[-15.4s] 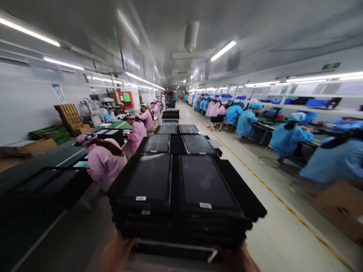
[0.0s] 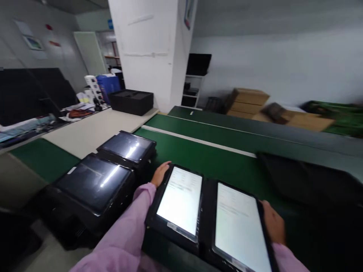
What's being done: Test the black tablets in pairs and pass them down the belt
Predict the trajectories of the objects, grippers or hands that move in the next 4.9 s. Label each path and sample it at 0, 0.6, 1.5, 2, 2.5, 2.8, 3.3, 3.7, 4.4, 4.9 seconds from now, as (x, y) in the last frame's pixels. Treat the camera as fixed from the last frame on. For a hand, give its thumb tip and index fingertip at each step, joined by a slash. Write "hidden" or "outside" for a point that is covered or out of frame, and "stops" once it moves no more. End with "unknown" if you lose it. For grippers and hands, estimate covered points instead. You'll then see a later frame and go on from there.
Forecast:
black tray holding two tablets: (209, 215) (209, 209) (211, 216) (168, 213) (207, 216) (207, 207) stops
left hand: (168, 164)/(170, 161) (164, 209)/(158, 184) (168, 201)/(162, 179) (156, 212)/(157, 200) (152, 193)/(154, 186) (165, 204)/(165, 190) (185, 220)/(186, 202) (187, 222)/(191, 207) (187, 218)/(190, 204) (172, 174)/(169, 164)

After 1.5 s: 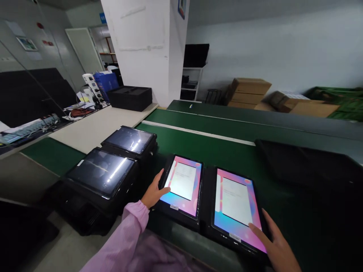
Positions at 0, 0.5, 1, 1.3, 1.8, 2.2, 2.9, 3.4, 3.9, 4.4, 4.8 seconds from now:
black tray holding two tablets: (208, 198) (169, 198) (204, 198) (204, 190) (204, 190) (204, 190) (204, 190) (203, 190) (201, 190) stops
left hand: (168, 187)/(162, 168) (158, 197)/(158, 187) (152, 180)/(155, 175) (165, 189)/(164, 177) (184, 201)/(184, 186) (185, 203)/(188, 190) (185, 199)/(188, 187) (170, 163)/(167, 154) unknown

